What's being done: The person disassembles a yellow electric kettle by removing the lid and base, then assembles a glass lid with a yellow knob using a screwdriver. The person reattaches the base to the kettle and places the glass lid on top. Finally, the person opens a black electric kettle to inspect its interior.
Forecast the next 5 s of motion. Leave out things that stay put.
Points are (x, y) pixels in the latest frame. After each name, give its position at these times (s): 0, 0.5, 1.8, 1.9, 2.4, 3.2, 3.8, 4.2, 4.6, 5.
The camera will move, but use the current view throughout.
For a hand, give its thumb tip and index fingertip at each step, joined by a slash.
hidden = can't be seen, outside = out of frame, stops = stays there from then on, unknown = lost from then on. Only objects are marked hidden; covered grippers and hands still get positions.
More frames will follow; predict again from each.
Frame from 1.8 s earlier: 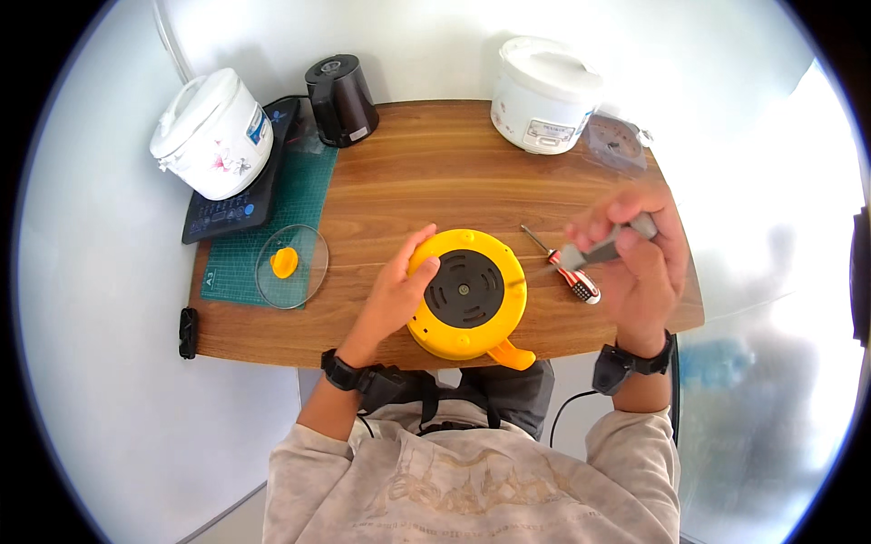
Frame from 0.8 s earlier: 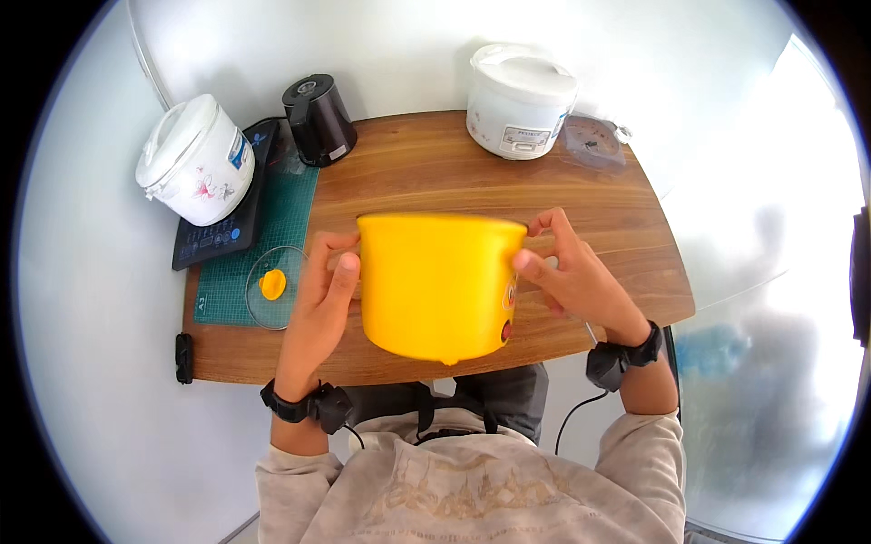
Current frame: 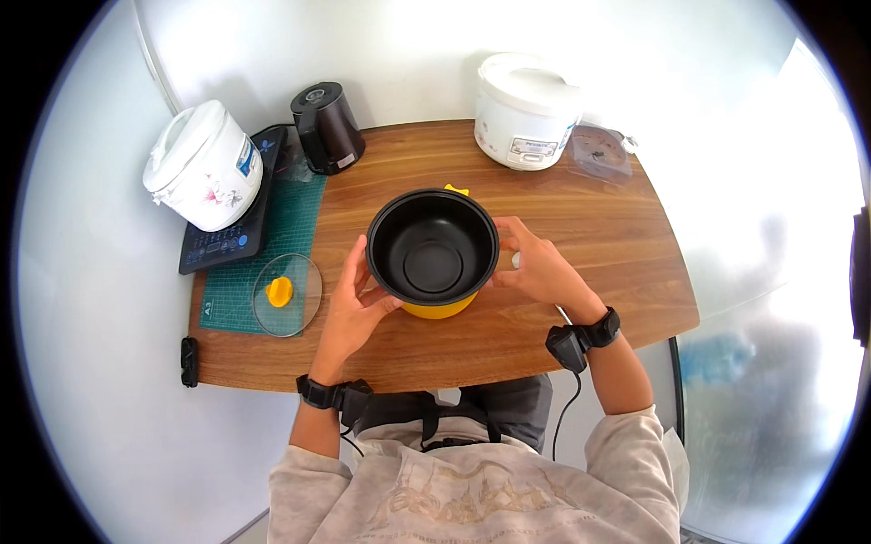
yellow electric pot: (434, 254) (433, 255) (433, 255) (433, 255) (433, 255) (433, 255) (425, 255) (507, 216) (600, 217) (613, 222)
glass lid with yellow knob: (286, 294) (286, 294) (303, 275) (310, 269) (439, 246) (436, 244) (426, 245) (520, 202) (613, 201) (623, 208)
gray-handled screwdriver: (532, 276) (538, 284) (510, 286) (513, 286) (510, 277) stops
left hand: (403, 301)/(364, 235) (346, 293)/(332, 258) (297, 280)/(279, 262) (306, 273)/(288, 250) (442, 252)/(432, 217) (438, 251)/(421, 214) (364, 228)/(370, 236) (438, 181)/(447, 184) (577, 200)/(562, 183) (589, 225)/(578, 192)
right hand: (487, 282)/(493, 224) (510, 256)/(512, 227) (490, 270)/(493, 234) (490, 274)/(493, 238) (501, 276)/(503, 245) (498, 270)/(498, 247) (478, 259)/(480, 233) (574, 216)/(565, 191) (654, 217)/(642, 197) (660, 218)/(649, 203)

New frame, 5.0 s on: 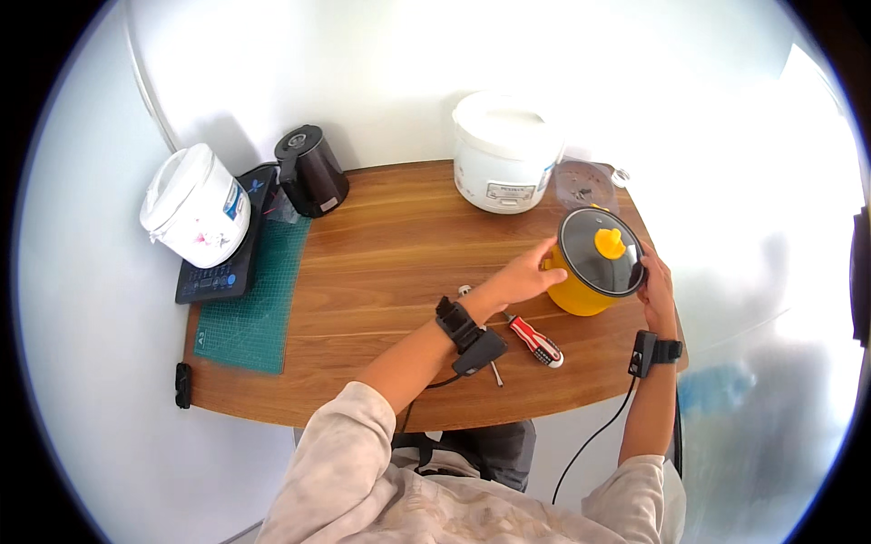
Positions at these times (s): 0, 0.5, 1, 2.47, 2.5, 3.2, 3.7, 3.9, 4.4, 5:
gray-handled screwdriver: (482, 335) (482, 335) (482, 335) (482, 335) (476, 326) (471, 337) (473, 349) (469, 355) (472, 359) (468, 363)
black electric kettle: (313, 171) (313, 171) (313, 170) (358, 326) stops
left hand: (564, 271)/(556, 235) (419, 218)/(422, 205) (311, 177)/(299, 181) (318, 384)/(311, 355) (316, 382)/(308, 355) (313, 344)/(310, 302) (346, 318)/(342, 286) (346, 317)/(340, 288) (341, 314)/(336, 283) (303, 317)/(284, 238)
right hand: (645, 258)/(634, 242) (661, 289)/(665, 272) (624, 339)/(631, 311) (475, 338)/(485, 312) (475, 337)/(486, 311) (475, 345)/(481, 303) (476, 358)/(480, 323) (471, 362)/(473, 331) (472, 365)/(475, 336) (468, 367)/(472, 340)

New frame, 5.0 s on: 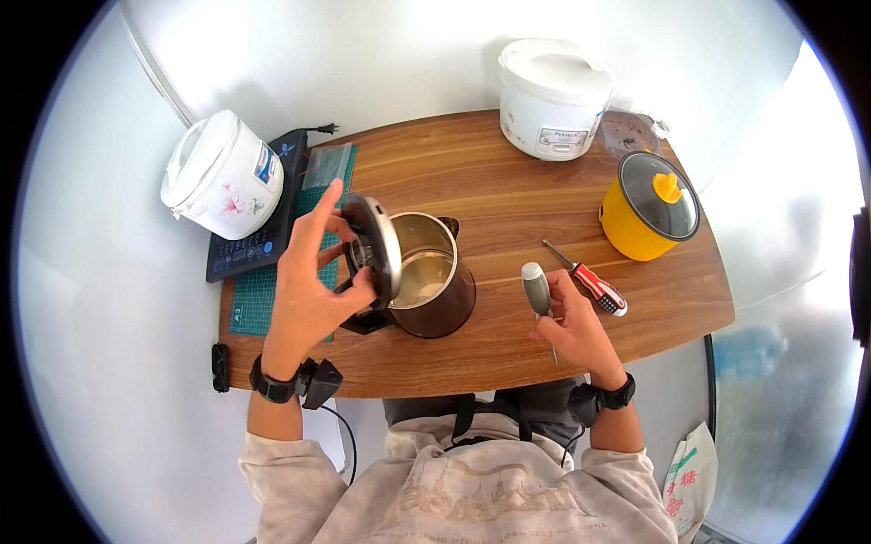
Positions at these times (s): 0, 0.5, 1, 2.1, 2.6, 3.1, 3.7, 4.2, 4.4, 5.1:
gray-handled screwdriver: (544, 313) (537, 314) (535, 321) (531, 323) (535, 327) (539, 318) (519, 303) (530, 327) (536, 329) (544, 336)
black electric kettle: (423, 276) (412, 283) (411, 293) (418, 292) (420, 294) (417, 287) (378, 277) (431, 291) (434, 293) (442, 303)
left hand: (365, 273)/(341, 184) (325, 287)/(269, 214) (328, 293)/(278, 211) (357, 289)/(341, 242) (414, 319)/(405, 265) (420, 318)/(405, 272) (304, 227)/(325, 219) (354, 241)/(393, 237) (382, 265)/(403, 246) (404, 313)/(411, 271)
right hand: (538, 319)/(540, 290) (539, 324)/(531, 288) (528, 331)/(529, 297) (524, 330)/(525, 302) (528, 333)/(527, 303) (532, 319)/(530, 292) (492, 294)/(500, 284) (499, 320)/(500, 308) (504, 326)/(506, 308) (515, 335)/(523, 320)

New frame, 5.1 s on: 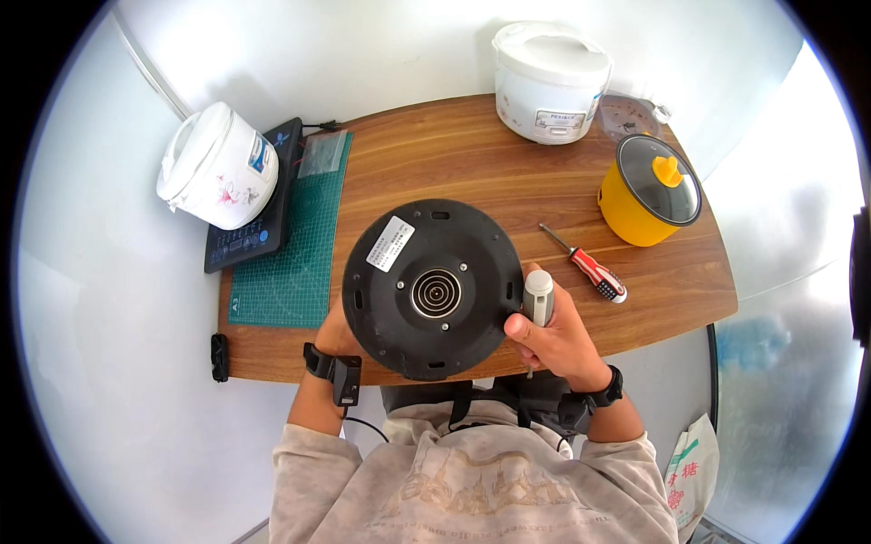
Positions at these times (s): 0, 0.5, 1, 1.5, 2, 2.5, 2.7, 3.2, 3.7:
gray-handled screwdriver: (535, 321) (537, 321) (537, 318) (536, 308) (538, 302) (534, 296) (535, 297) (542, 297) (616, 308)
black electric kettle: (433, 287) (436, 292) (441, 292) (444, 286) stops
left hand: (396, 298)/(402, 255) (397, 295)/(403, 260) (404, 286)/(418, 260) (402, 272)/(420, 261) (405, 279)/(411, 267) (390, 273)/(392, 254) (347, 246)/(381, 226) (407, 278)/(394, 215) (409, 283)/(395, 219)
right hand: (505, 320)/(515, 305) (509, 319)/(519, 306) (512, 313)/(515, 301) (508, 295)/(513, 293) (514, 285)/(513, 287) (501, 281)/(510, 285) (502, 282)/(510, 283) (513, 286)/(519, 283) (641, 301)/(624, 279)

